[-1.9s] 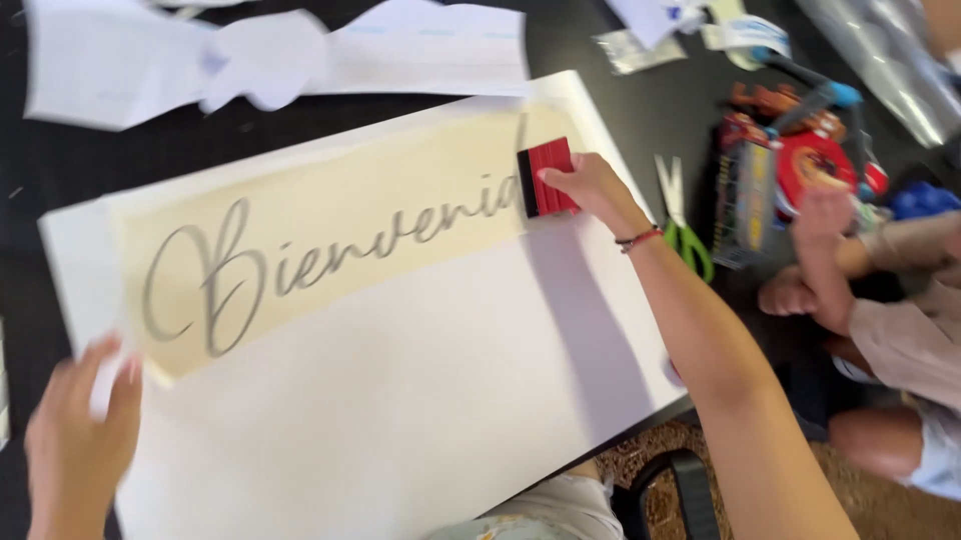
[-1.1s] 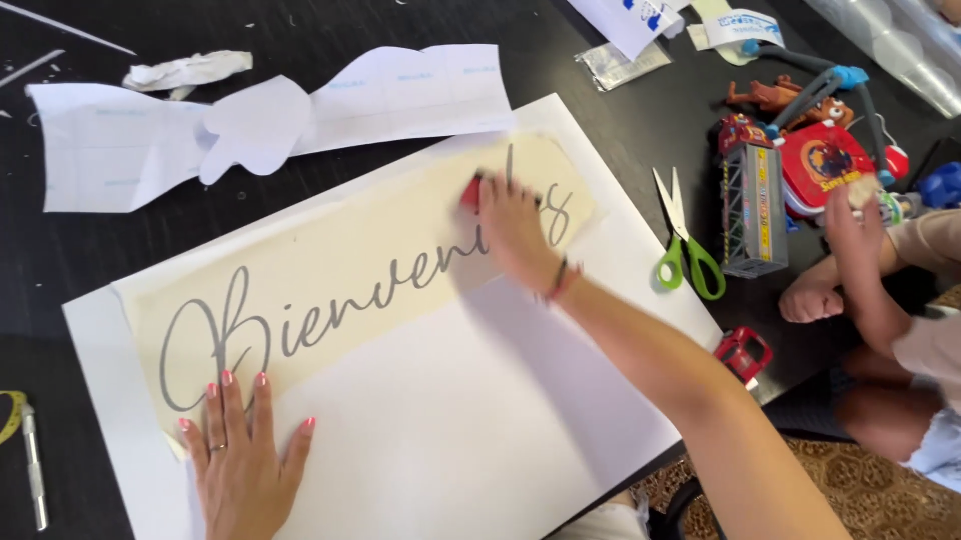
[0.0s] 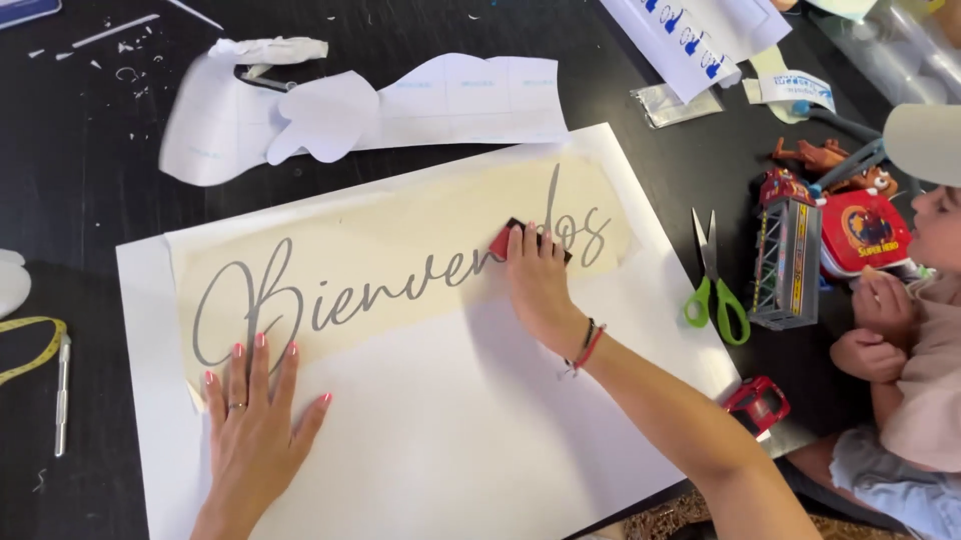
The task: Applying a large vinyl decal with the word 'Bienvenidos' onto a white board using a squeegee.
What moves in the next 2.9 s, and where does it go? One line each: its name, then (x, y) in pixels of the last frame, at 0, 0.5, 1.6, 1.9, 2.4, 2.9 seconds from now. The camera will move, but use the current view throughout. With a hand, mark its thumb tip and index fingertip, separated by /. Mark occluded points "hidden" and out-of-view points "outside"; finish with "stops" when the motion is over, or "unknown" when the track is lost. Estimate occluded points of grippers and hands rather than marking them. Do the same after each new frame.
red squeegee with black felt edge: (522, 243) (526, 244) (365, 318) (531, 288) (801, 384) (753, 422)
left hand: (325, 402)/(292, 346) (326, 400)/(293, 344) (329, 393)/(217, 358) (322, 387)/(226, 363) (248, 431)/(203, 391) (231, 417)/(182, 372)
right hand: (533, 252)/(528, 220) (538, 262)/(534, 228) (391, 323)/(344, 325) (558, 293)/(511, 284) (823, 348)/(790, 360) (779, 381)/(748, 398)

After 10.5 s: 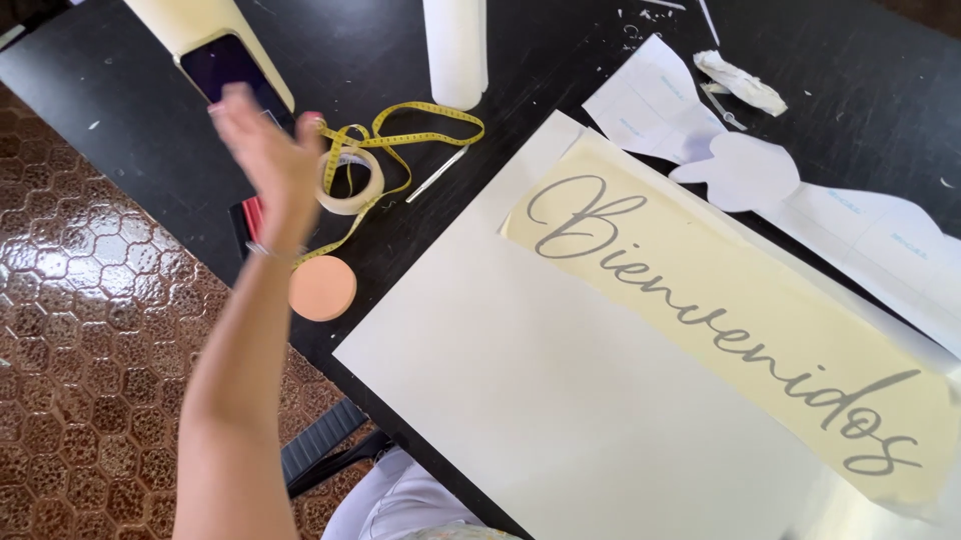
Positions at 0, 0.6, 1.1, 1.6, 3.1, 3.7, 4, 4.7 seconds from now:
red squeegee with black felt edge: hidden hidden (720, 434) (721, 433) (960, 486) (955, 485) (959, 487) outside
left hand: (309, 113)/(231, 87) (691, 524)/(705, 449) (710, 438)/(662, 442) (705, 435)/(664, 437) (669, 417)/(664, 417) (651, 418)/(654, 413) (648, 426)/(645, 415) (621, 417)/(617, 417)

